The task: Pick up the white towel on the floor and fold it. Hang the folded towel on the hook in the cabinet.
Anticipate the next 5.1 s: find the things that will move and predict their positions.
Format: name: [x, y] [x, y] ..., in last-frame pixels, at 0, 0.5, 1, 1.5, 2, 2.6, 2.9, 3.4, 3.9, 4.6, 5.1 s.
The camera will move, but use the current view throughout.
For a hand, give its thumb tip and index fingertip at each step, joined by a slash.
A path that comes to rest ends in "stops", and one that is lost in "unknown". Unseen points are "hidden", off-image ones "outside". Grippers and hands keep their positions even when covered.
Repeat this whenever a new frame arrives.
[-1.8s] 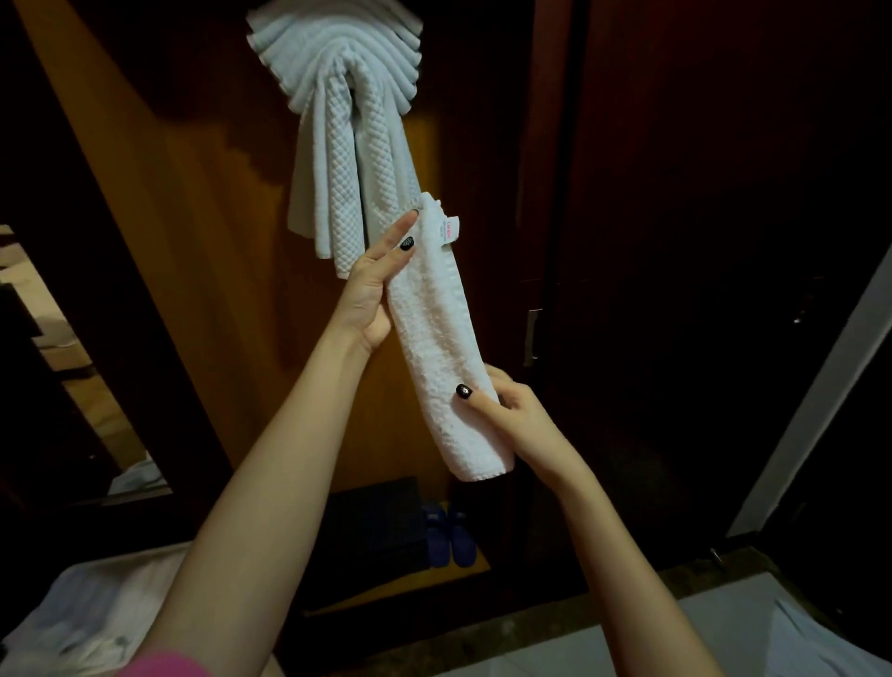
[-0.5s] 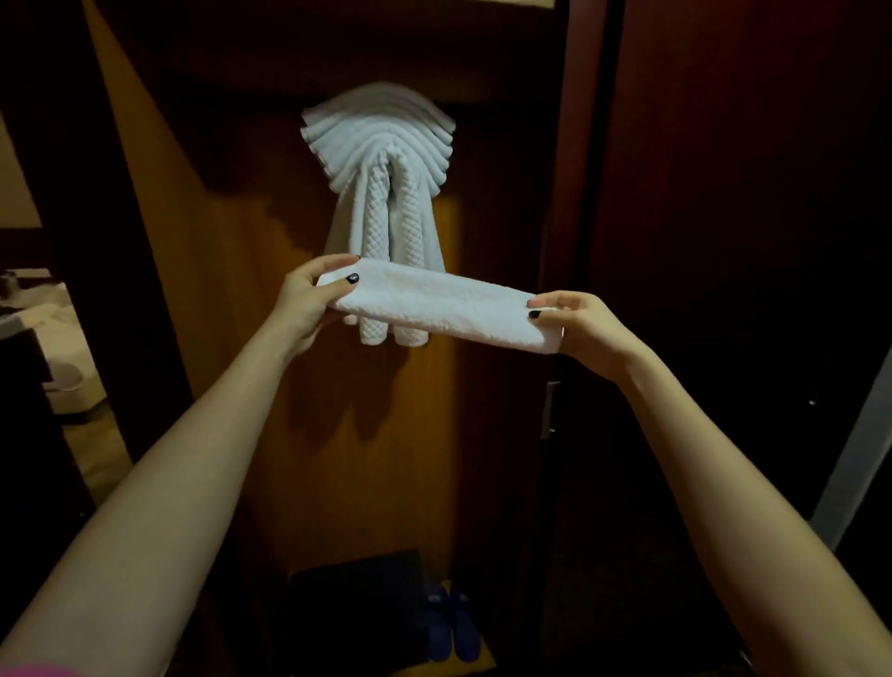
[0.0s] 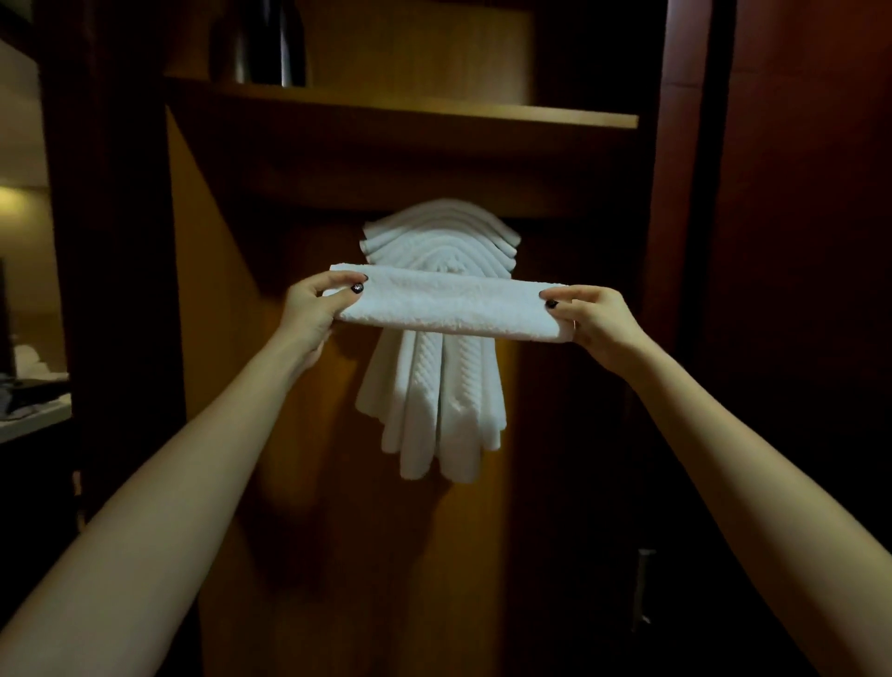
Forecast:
white towel with a label: [452, 303] [445, 200] [445, 186] [444, 196] [448, 200] [444, 203] [443, 203] [456, 203] hidden hidden hidden
left hand: [359, 294]/[364, 281] [375, 193]/[377, 184] [385, 185]/[384, 177] [378, 204]/[375, 205] [437, 206]/[433, 193] [425, 217]/[395, 237] [419, 212]/[396, 238] [446, 224]/[445, 202] [656, 469]/[662, 432] outside outside
right hand: [552, 311]/[541, 299] [518, 207]/[513, 194] [507, 192]/[503, 179] [502, 210]/[500, 215] [465, 206]/[465, 188] [465, 206]/[471, 203] [467, 216]/[484, 239] [493, 254]/[510, 233] [746, 520]/[758, 468] outside outside

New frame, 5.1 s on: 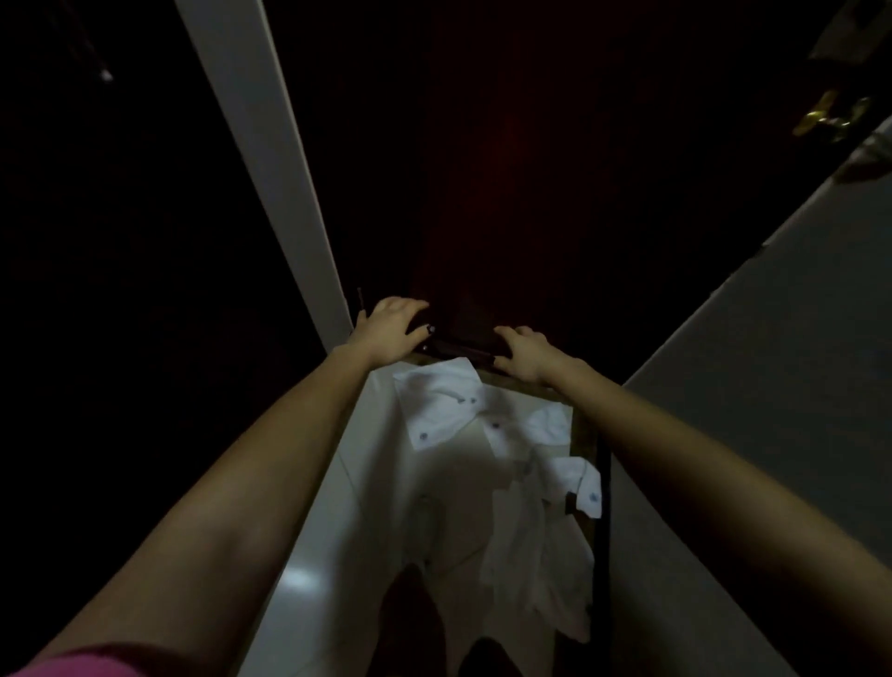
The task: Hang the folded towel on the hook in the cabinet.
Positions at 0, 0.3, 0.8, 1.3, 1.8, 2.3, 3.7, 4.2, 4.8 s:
white towel with red flower: [443, 385] [443, 385] [443, 385] [440, 381] [434, 381] [405, 314] hidden hidden hidden
left hand: [428, 325]/[425, 301] [432, 353]/[428, 339] [431, 401]/[423, 390] [443, 391]/[442, 387] [423, 365]/[425, 367] [379, 293]/[373, 299] unknown
right hand: [490, 357]/[497, 324] [473, 364]/[480, 344] [454, 407]/[460, 394] [451, 384]/[453, 387] [447, 349]/[447, 357] [436, 264]/[446, 279] unknown

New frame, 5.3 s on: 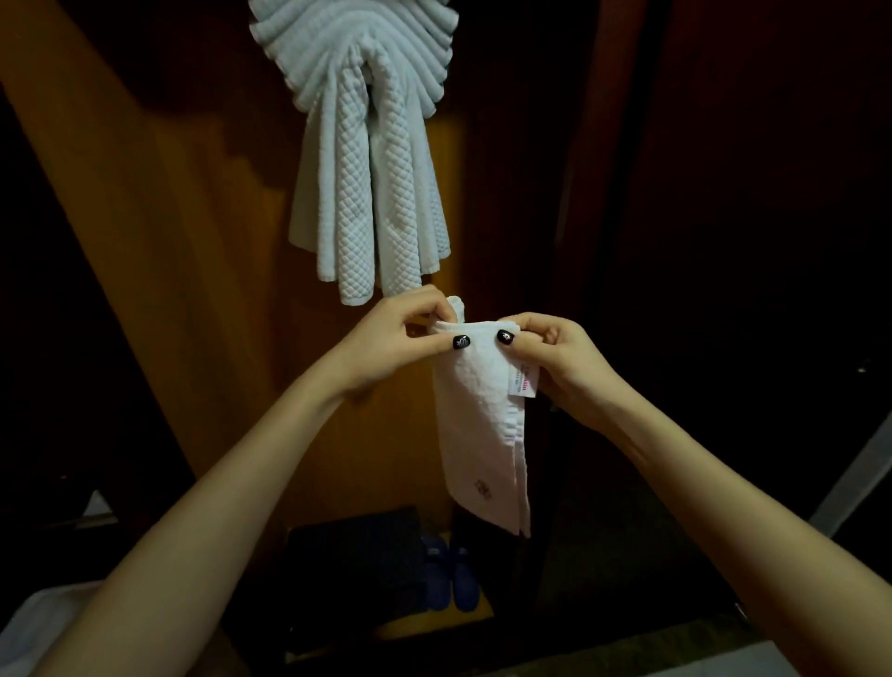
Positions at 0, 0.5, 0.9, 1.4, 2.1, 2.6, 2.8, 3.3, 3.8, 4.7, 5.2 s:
white towel with red flower: [482, 422] [483, 460] [493, 456] [497, 409] [467, 324] [457, 319] [453, 322] [451, 326] [463, 331] [462, 345] [461, 319]
left hand: [462, 338]/[451, 339] [474, 341]/[452, 338] [466, 330]/[457, 303] [482, 320]/[499, 290] [434, 255]/[423, 224] [400, 255]/[389, 224] [401, 259]/[393, 231] [375, 275]/[360, 244] [388, 285]/[368, 257] [413, 262]/[411, 239] [393, 249]/[389, 222]
right hand: [496, 341]/[485, 337] [476, 348]/[484, 349] [472, 335]/[483, 344] [515, 298]/[520, 300] [492, 423]/[505, 408] [515, 393]/[516, 397] [507, 391]/[510, 398] [536, 347]/[546, 371] [560, 352]/[562, 370] [512, 420]/[503, 442] [533, 372]/[539, 395]

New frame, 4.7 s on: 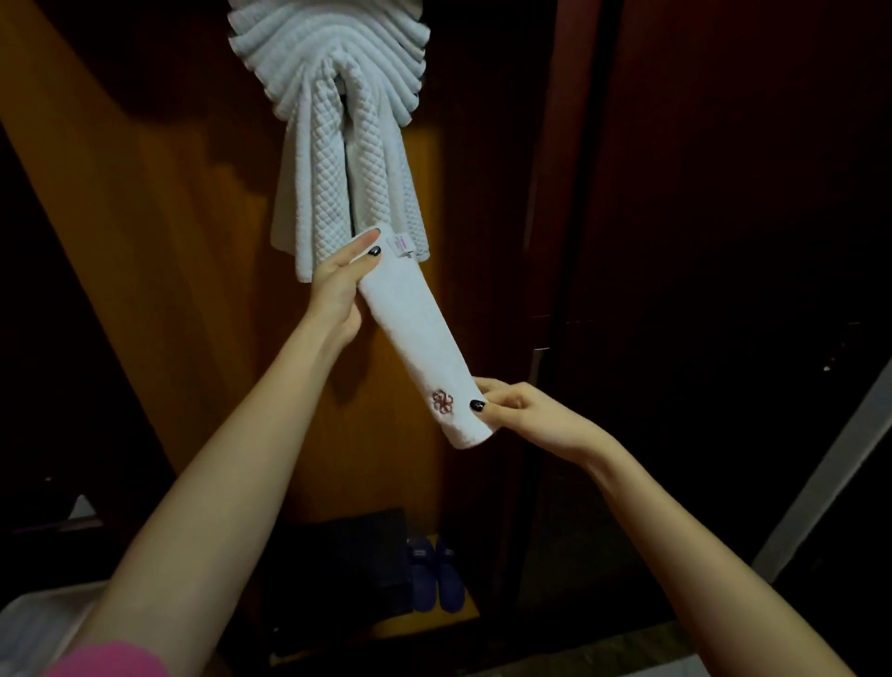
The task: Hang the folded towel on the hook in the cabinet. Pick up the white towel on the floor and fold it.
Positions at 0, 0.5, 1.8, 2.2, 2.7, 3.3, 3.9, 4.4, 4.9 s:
white towel with red flower: [421, 338] [421, 313] [329, 49] outside outside outside outside outside hidden
left hand: [380, 261]/[379, 239] [362, 249]/[358, 224] [241, 46]/[232, 1] outside outside outside outside/[273, 2] [349, 47]/[342, 7] [627, 284]/[636, 254]
right hand: [471, 409]/[465, 431] [494, 365]/[498, 386] [426, 66]/[416, 46] outside outside outside outside [410, 63]/[423, 28] [712, 316]/[724, 278]

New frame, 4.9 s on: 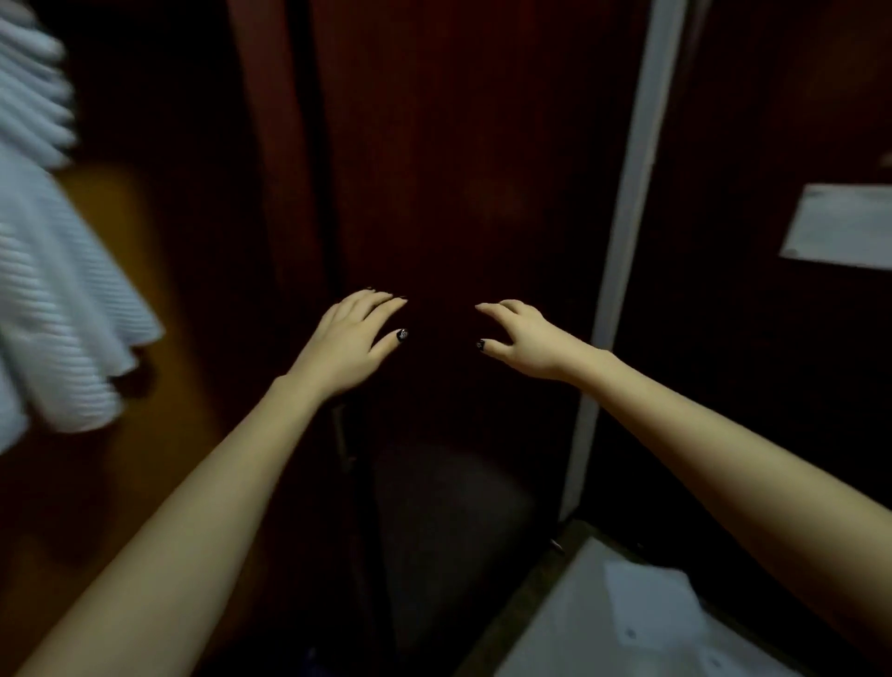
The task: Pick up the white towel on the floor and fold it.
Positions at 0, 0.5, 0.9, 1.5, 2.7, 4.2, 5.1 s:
white towel with blue flower: [652, 606] [652, 606] [652, 606] [652, 606] [645, 600] [714, 380] [618, 409]
left hand: [399, 328]/[399, 292] [678, 370]/[682, 344] [734, 404]/[734, 383] [708, 530]/[712, 513] [679, 632]/[668, 617] [693, 337]/[704, 344] [600, 357]/[601, 356]
right hand: [481, 341]/[479, 300] [751, 401]/[752, 371] [802, 437]/[809, 415] [739, 554]/[746, 540] [688, 612]/[693, 608] [716, 349]/[709, 348] [644, 372]/[649, 392]

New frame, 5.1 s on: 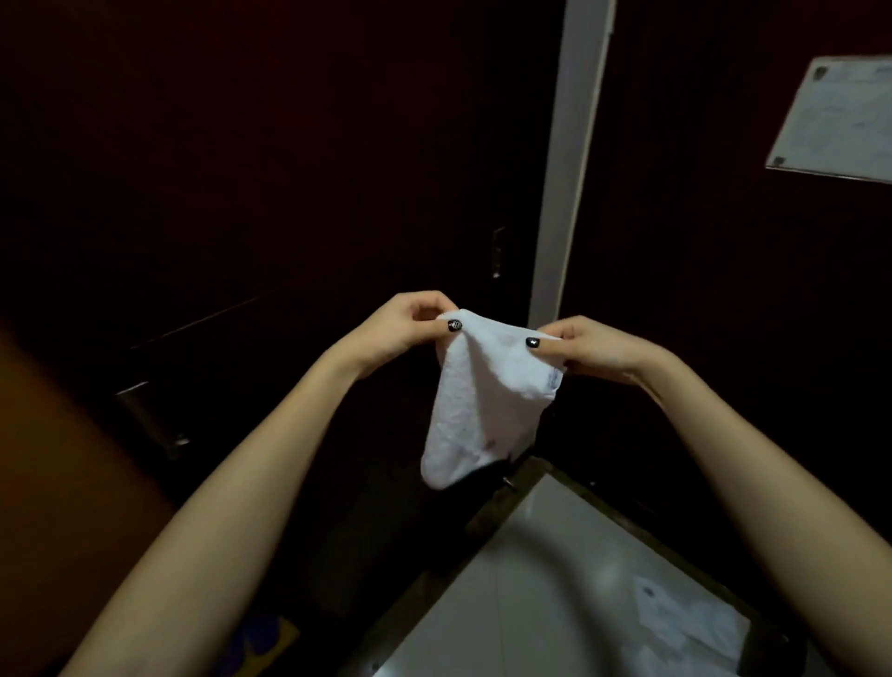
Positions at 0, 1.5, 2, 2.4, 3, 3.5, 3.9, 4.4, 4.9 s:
white towel with blue flower: [488, 395] outside outside outside outside outside outside outside outside
left hand: [458, 329]/[458, 328] outside outside outside outside outside outside outside outside
right hand: [522, 348]/[535, 371] outside outside outside outside outside outside outside outside

